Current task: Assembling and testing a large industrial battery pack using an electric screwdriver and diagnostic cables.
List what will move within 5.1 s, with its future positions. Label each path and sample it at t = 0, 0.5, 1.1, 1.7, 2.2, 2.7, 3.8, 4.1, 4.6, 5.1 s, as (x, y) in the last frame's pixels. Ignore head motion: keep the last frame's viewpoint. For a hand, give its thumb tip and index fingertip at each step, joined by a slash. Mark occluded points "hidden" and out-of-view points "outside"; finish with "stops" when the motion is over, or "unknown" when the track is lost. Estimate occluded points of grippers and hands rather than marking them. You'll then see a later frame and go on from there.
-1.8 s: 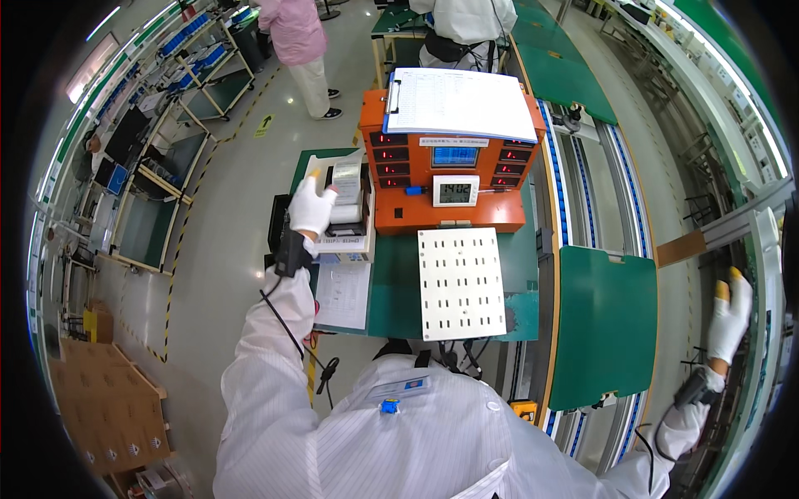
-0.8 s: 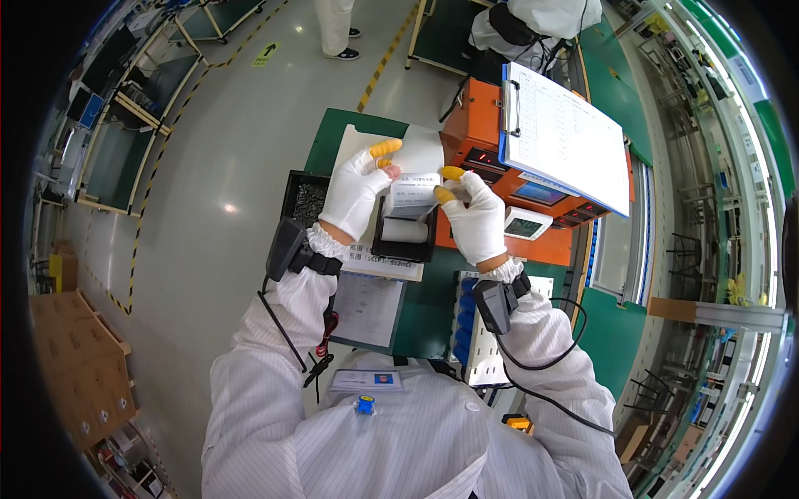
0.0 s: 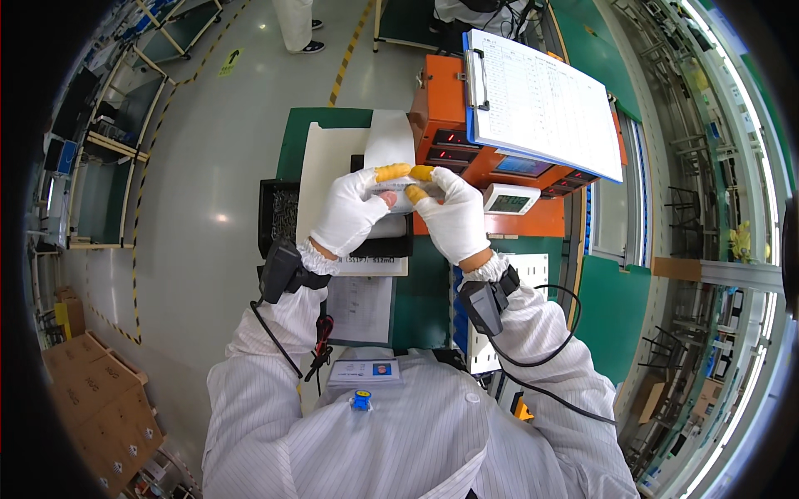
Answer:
small printed label: (398, 193) (389, 191) (449, 232) (504, 271) (527, 293) (503, 308) (501, 304) (499, 307) stops
white label paper strip: (391, 160) (384, 147) (377, 159) (376, 181) stops
left hand: (394, 195)/(404, 171) (381, 201)/(398, 168) (358, 134)/(372, 137) (400, 203)/(396, 188) (514, 300)/(504, 295) (489, 313)/(475, 313) (489, 311)/(471, 311) (471, 327)/(445, 329) (463, 349)/(442, 361) (439, 341)/(443, 347)
right hand: (410, 191)/(414, 175) (408, 191)/(412, 184) (402, 258)/(406, 259) (528, 277)/(528, 267) (544, 285)/(542, 276) (512, 296)/(513, 288) (514, 292)/(511, 284) (519, 291)/(525, 282) (486, 268)/(497, 231) (518, 240)/(515, 250)

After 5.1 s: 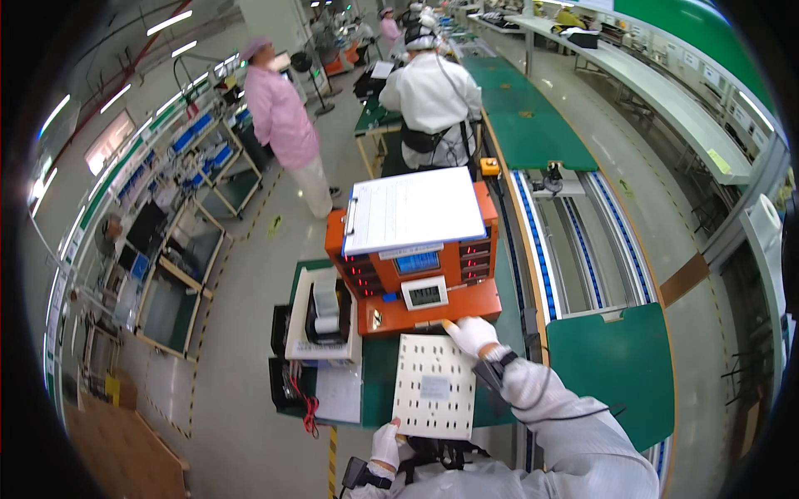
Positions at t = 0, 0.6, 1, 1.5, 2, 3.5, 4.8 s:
white battery pack with blue cells: (436, 387) (443, 390) (447, 388) (449, 390) (449, 392) (460, 385) (440, 387)
small printed label: (434, 387) (441, 391) (448, 385) (452, 387) (454, 390) (466, 382) (438, 357)
left hand: (393, 417)/(402, 425) (401, 359)/(390, 365) (378, 423)/(365, 407) (391, 428)/(391, 413) (390, 424)/(390, 413) (375, 429)/(369, 428) (407, 399)/(400, 390)
right hand: (446, 324)/(459, 335) (485, 386)/(493, 393) (494, 380)/(506, 376) (506, 373)/(512, 370) (498, 431)/(508, 413) (494, 418)/(506, 401) (488, 374)/(492, 373)

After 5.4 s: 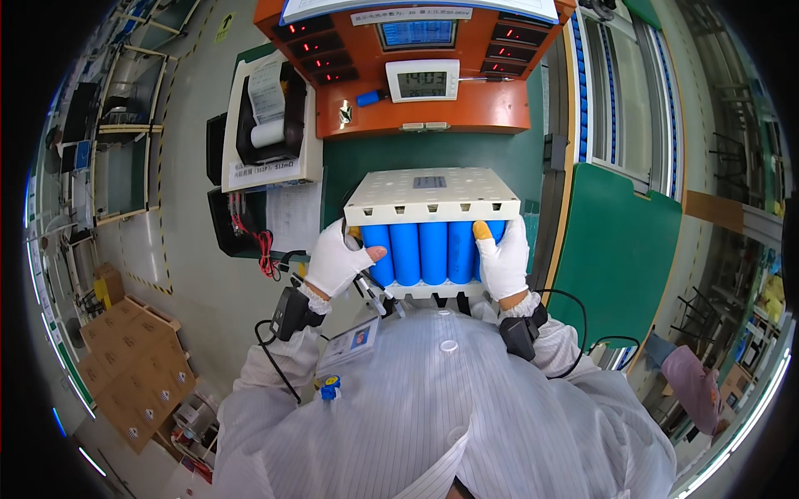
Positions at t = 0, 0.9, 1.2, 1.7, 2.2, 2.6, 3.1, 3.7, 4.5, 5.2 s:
white battery pack with blue cells: (432, 231) (465, 229) (450, 238) (450, 238) (447, 239) (449, 235) (434, 235) (432, 227) (431, 219) (449, 219)
small printed label: (429, 182) (472, 200) (458, 214) (454, 208) (447, 204) (445, 200) hidden hidden hidden hidden
left hand: (386, 251)/(369, 222) (375, 255)/(368, 241) (383, 262)/(383, 248) (378, 271)/(372, 257) (379, 284)/(379, 276) (401, 289)/(385, 261) (392, 255)/(380, 248) (363, 290)/(364, 258) (370, 269)/(362, 253) (384, 207)/(387, 196)
right hand: (475, 223)/(496, 208) (510, 252)/(526, 232) (512, 257)/(528, 232) (517, 245)/(533, 224) (513, 240)/(523, 222) (497, 247)/(505, 235) (481, 210)/(480, 217) (497, 269)/(492, 255) (484, 258)/(498, 256) (519, 185)/(507, 203)

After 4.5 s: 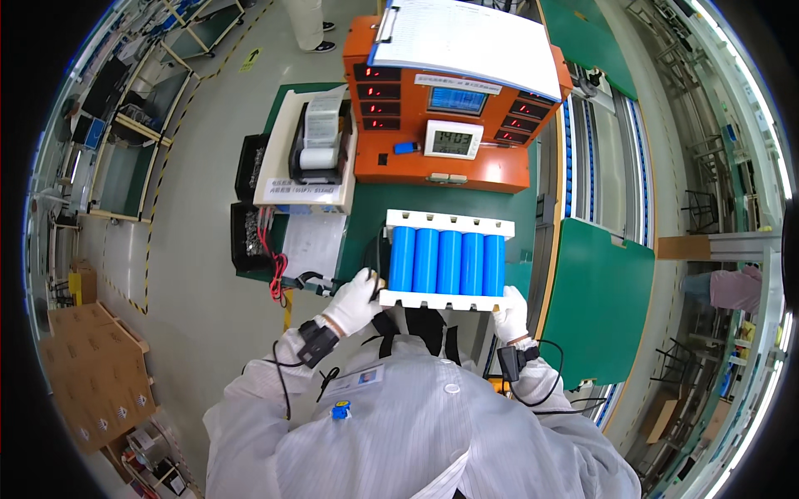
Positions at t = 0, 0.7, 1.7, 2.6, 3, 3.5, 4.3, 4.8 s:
white battery pack with blue cells: (446, 261) (464, 259) (467, 244) stops
red test lead with clip: (277, 268) (277, 268) (277, 268) (299, 255) (313, 286) (312, 319) (309, 313) (326, 339)
black test lead with clip: hidden hidden hidden hidden (347, 321) (331, 326) (311, 323) (292, 322)
left hand: (386, 301)/(380, 286) (411, 243)/(412, 235) (295, 237)/(328, 247) (309, 290)/(303, 290) (342, 320)/(345, 320) (330, 329)/(338, 323) (322, 328)/(324, 310) (301, 321)/(304, 323)
right hand: (490, 297)/(500, 299) (520, 237)/(509, 252) (513, 326)/(501, 330) (436, 346)/(436, 340) (388, 348)/(398, 323) (377, 364)/(380, 337) (353, 357)/(357, 324) (369, 348)/(374, 340)

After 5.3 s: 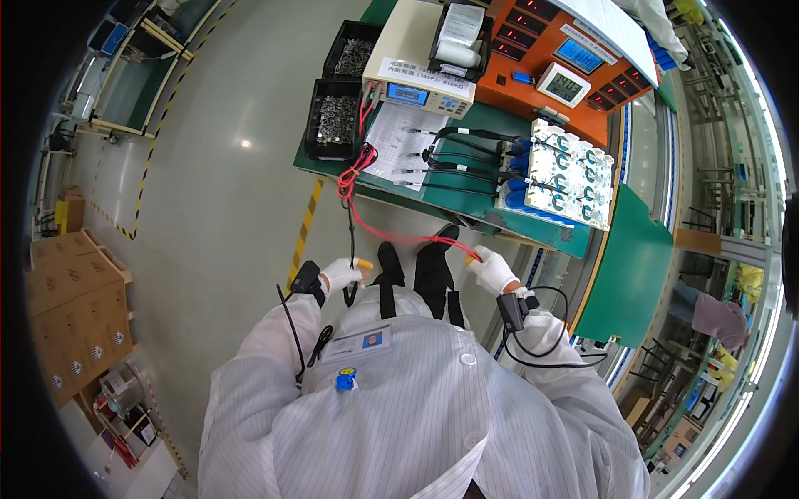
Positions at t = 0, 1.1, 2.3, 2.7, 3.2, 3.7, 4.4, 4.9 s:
red test lead with clip: (412, 240) (472, 166) (488, 156) stops
black test lead with clip: (351, 264) (386, 170) (404, 210) (416, 208) (408, 194) (403, 175) stops
black battery cable with white tag: hidden (444, 221) (441, 223) (448, 221) (442, 215) (433, 238) stops
left hand: (362, 271)/(370, 267) (402, 188)/(395, 179) (428, 223)/(426, 220) (440, 222)/(439, 218) (437, 211)/(434, 209) (423, 169)/(423, 174) stops
right hand: (468, 261)/(468, 258) (561, 175)/(564, 168) (448, 231)/(449, 215) (452, 228)/(452, 220) (453, 221)/(454, 214) (447, 242)/(449, 238) stops

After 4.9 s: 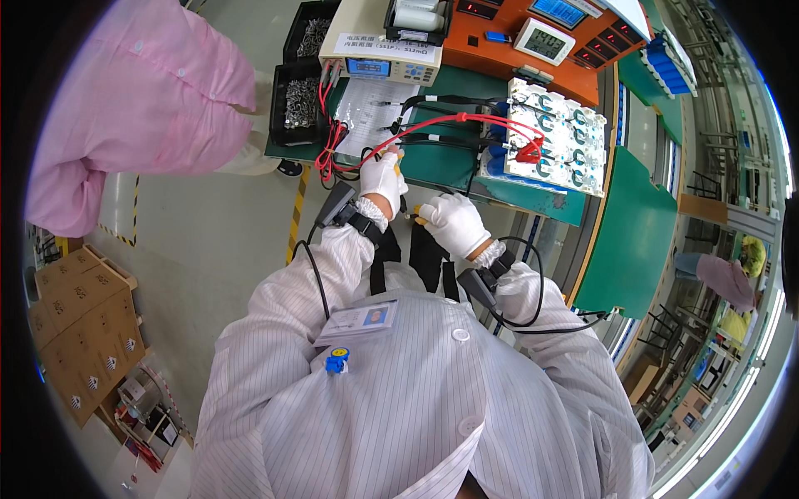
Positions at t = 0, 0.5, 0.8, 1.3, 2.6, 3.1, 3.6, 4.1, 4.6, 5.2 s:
black test lead with clip: (372, 153) (371, 156) (367, 153) (365, 154) (379, 166) (390, 178) (365, 149) (373, 164) (378, 187) (373, 185)
black battery cable with white tag: (416, 217) (416, 215) (418, 215) (414, 213) (420, 187) (424, 197) (412, 206) (426, 186) (416, 188) (413, 188)
left hand: (392, 147)/(394, 153) (390, 153)/(399, 161) (385, 146)/(392, 159) (380, 148)/(385, 158) (403, 175)/(403, 176) (415, 189)/(413, 191) (375, 159)/(363, 142) (386, 180)/(379, 172) (394, 200)/(391, 201) (391, 199)/(388, 200)
right hand: (427, 221)/(428, 218) (423, 224)/(427, 218) (424, 220)/(430, 216) (426, 221)/(429, 216) (436, 201)/(437, 194) (434, 203)/(435, 200) (428, 208)/(428, 192) (513, 165)/(524, 134) (517, 131)/(524, 113) (524, 134)/(535, 118)

